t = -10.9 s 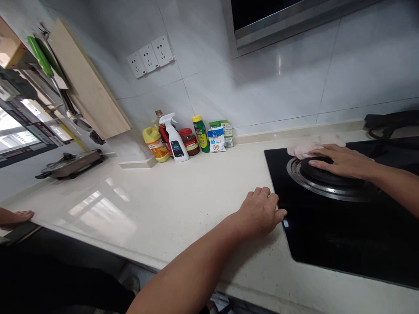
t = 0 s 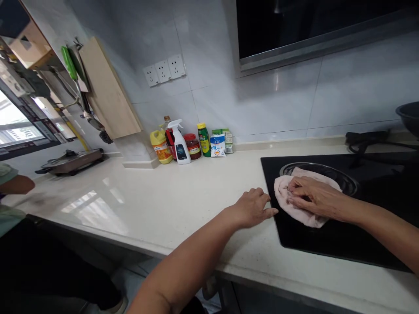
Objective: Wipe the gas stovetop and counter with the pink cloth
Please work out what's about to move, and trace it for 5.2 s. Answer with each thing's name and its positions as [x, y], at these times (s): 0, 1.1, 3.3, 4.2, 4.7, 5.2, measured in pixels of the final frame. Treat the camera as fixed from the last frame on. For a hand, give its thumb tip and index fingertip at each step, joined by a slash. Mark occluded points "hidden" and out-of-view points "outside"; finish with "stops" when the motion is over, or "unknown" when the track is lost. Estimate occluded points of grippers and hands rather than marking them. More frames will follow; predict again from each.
pink cloth: hidden [347, 209] hidden [355, 218] [346, 222] [359, 216]

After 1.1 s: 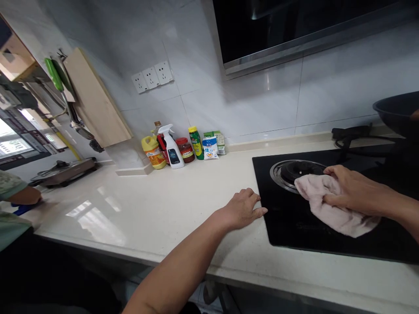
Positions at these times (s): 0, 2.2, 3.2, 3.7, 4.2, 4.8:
pink cloth: [334, 204] hidden [341, 213] [332, 217] [345, 211] [301, 208]

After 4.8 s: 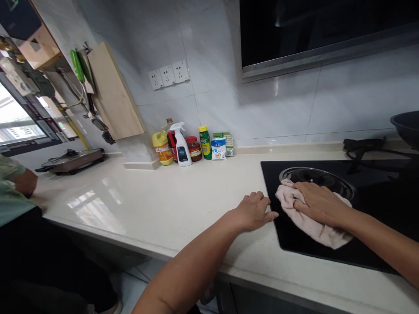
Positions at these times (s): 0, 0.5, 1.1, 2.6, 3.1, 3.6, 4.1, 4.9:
pink cloth: [312, 215] [296, 205] [296, 203] [294, 202] [291, 209] [289, 211] [275, 204] [268, 216]
left hand: [278, 216]/[270, 207] [276, 212]/[273, 207] [269, 204]/[271, 199] [264, 182]/[264, 186] [274, 195]/[266, 181] [270, 188]/[261, 195] [262, 187]/[254, 196] [267, 188]/[268, 186]
right hand: [295, 200]/[292, 193] [279, 194]/[278, 181] [280, 194]/[281, 181] [289, 188]/[283, 189] [285, 190]/[282, 195] [281, 189]/[274, 192] [281, 207]/[271, 194] [272, 214]/[271, 207]

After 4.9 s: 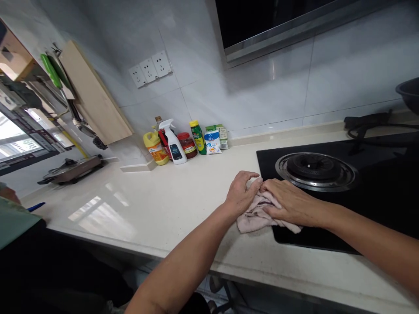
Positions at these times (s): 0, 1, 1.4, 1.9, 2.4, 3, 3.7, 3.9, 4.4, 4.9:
pink cloth: [262, 209] [271, 196] [268, 206] [258, 188] [251, 189] [254, 194] [255, 200] [262, 218] [257, 243] [255, 183]
left hand: [259, 180]/[261, 177] [278, 204]/[268, 176] [279, 207]/[270, 190] [263, 189]/[254, 173] [259, 185]/[250, 174] [255, 183]/[251, 175] [266, 195]/[255, 179] [276, 214]/[263, 192] [268, 231]/[260, 209] [263, 174]/[253, 167]
right hand: [266, 207]/[265, 199] [280, 183]/[278, 177] [273, 185]/[284, 197] [277, 177]/[287, 190] [277, 175]/[290, 187] [279, 174]/[289, 186] [285, 166]/[287, 176] [283, 166]/[284, 175] [287, 165]/[285, 173] [282, 171]/[280, 178]

